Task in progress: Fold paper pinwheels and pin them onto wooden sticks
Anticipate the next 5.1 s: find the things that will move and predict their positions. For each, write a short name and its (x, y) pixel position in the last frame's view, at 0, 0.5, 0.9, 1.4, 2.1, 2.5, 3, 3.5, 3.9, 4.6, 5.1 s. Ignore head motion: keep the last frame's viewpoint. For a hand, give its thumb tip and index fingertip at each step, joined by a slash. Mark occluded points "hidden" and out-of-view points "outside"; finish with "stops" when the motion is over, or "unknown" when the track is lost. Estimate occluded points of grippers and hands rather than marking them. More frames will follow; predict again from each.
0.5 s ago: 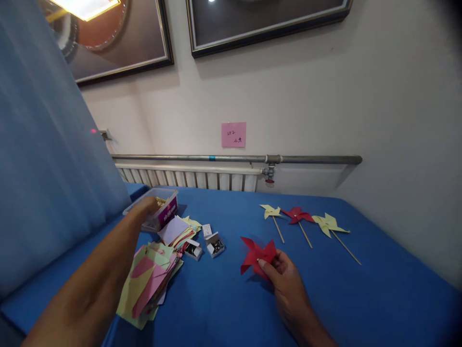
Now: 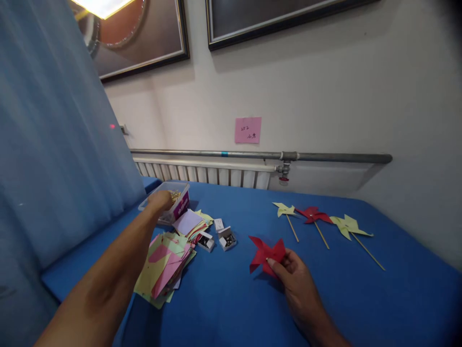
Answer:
red paper pinwheel: (267, 256) (268, 255) (273, 253) (271, 255) (260, 278) (262, 280) stops
wooden stick: hidden hidden (245, 242) (239, 240) (255, 264) (256, 270) stops
left hand: (178, 197)/(174, 192) (174, 194)/(171, 194) (245, 243)/(245, 247) (250, 242)/(247, 250) (248, 263)/(253, 272) (249, 267)/(253, 276) (249, 267)/(254, 276) stops
right hand: (266, 255)/(270, 251) (267, 254)/(271, 250) (273, 253)/(275, 248) (270, 256)/(273, 251) (275, 285)/(266, 280) (275, 286)/(267, 280) (280, 286)/(273, 280) (283, 287)/(274, 280) (281, 287)/(274, 279) (282, 285)/(275, 278) (281, 282)/(273, 274)

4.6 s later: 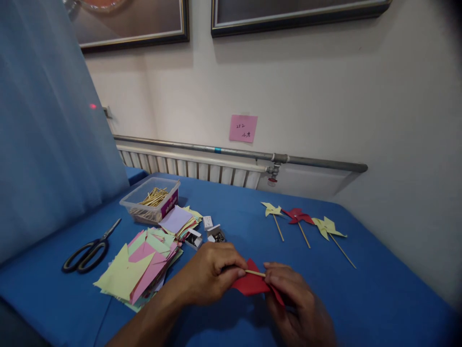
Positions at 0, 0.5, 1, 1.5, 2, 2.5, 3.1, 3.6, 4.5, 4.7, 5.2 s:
red paper pinwheel: (256, 282) (256, 282) (255, 283) (256, 283) (264, 260) (265, 261) (242, 222) (248, 224) (270, 206) (258, 203) (251, 203)
wooden stick: (250, 272) (249, 271) (249, 273) (250, 273) (241, 260) (242, 263) (242, 245) (246, 248) (274, 225) (260, 219) (253, 216)
left hand: (243, 268)/(248, 277) (241, 268)/(247, 278) (243, 270)/(249, 281) (242, 271)/(248, 282) (232, 260)/(236, 266) (226, 262)/(227, 270) (246, 257)/(236, 261) (252, 258)/(240, 265) (254, 263)/(241, 269) (251, 261)/(239, 268) (244, 263)/(239, 268)
right hand: (271, 286)/(266, 280) (270, 283)/(265, 276) (269, 285)/(264, 274) (269, 281)/(266, 272) (263, 259)/(266, 254) (261, 258)/(265, 252) (244, 267)/(244, 277) (241, 271)/(242, 278) (279, 235)/(274, 239) (264, 228)/(262, 229) (256, 224)/(255, 226)

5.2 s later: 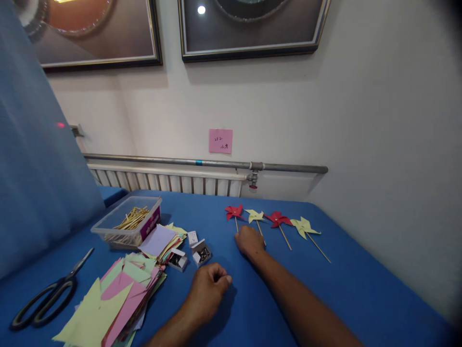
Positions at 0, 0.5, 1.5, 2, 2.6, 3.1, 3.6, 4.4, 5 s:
pale yellow cut paper: (94, 314) (94, 314) (98, 308) (174, 261) (237, 267) (243, 276) (239, 281) (147, 282) (60, 282)
pink paper square with diagonal cuts: (127, 296) (127, 296) (127, 296) (127, 296) (127, 296) (127, 296) (127, 296) (127, 296) (164, 306)
left hand: (230, 276)/(226, 283) (233, 297)/(235, 303) (104, 329)/(101, 328) (182, 274)/(184, 281) (233, 278)/(232, 291) (240, 291)/(241, 298) (230, 265)/(221, 271) unknown
right hand: (240, 232)/(241, 234) (238, 253)/(239, 268) (230, 270)/(239, 292) (233, 270)/(239, 290) (250, 260)/(234, 266) (249, 261)/(242, 262) (242, 266)/(234, 269) (230, 280)/(229, 287) (231, 279)/(230, 287)

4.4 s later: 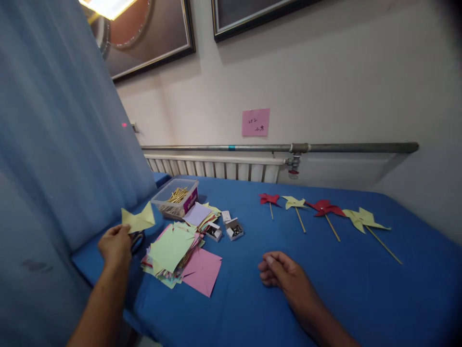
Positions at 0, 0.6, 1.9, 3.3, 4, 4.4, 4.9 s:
pale yellow cut paper: (192, 241) (139, 231) stops
pink paper square with diagonal cuts: (201, 270) (205, 264) (278, 255) (275, 259) (276, 259) (277, 259) (279, 256)
right hand: (263, 253)/(262, 261) (265, 253)/(263, 262) (284, 245)/(271, 244) (272, 252)/(265, 250) (271, 252)/(264, 249) (272, 252)/(265, 250) (276, 250)/(268, 249)

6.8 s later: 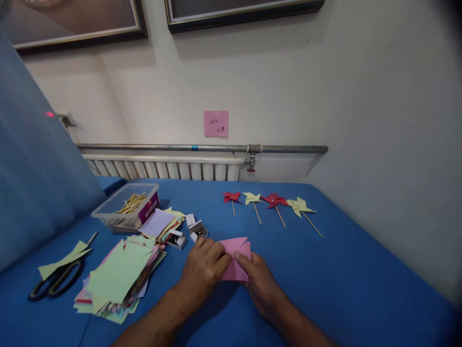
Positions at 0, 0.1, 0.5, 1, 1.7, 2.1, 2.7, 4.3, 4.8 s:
pink paper square with diagonal cuts: (235, 259) (235, 259) (234, 255) (231, 256) (232, 257) (235, 257) (240, 251) (233, 254) (230, 258)
left hand: (228, 253)/(229, 258) (228, 253)/(230, 258) (216, 244)/(223, 246) (226, 250)/(222, 253) (223, 250)/(221, 251) (225, 254)/(231, 252) (240, 309)/(235, 323) (219, 243)/(218, 253) (227, 251)/(218, 260)

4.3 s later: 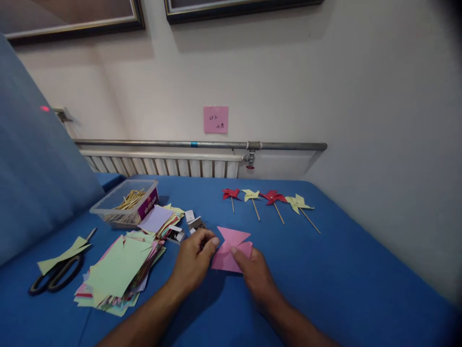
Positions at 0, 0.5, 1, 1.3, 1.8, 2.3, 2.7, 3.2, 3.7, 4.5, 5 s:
pink paper square with diagonal cuts: (232, 250) (229, 253) (233, 249) (237, 246) (231, 251) (227, 252) (225, 266) (226, 267) (231, 251) stops
left hand: (218, 239)/(217, 248) (226, 246)/(217, 255) (224, 239)/(217, 248) (237, 250)/(228, 252) (236, 249)/(226, 248) (228, 247)/(219, 246) (223, 265)/(223, 257) (228, 265)/(224, 256) (219, 236)/(213, 240) (225, 247)/(225, 252) (223, 250)/(230, 254)

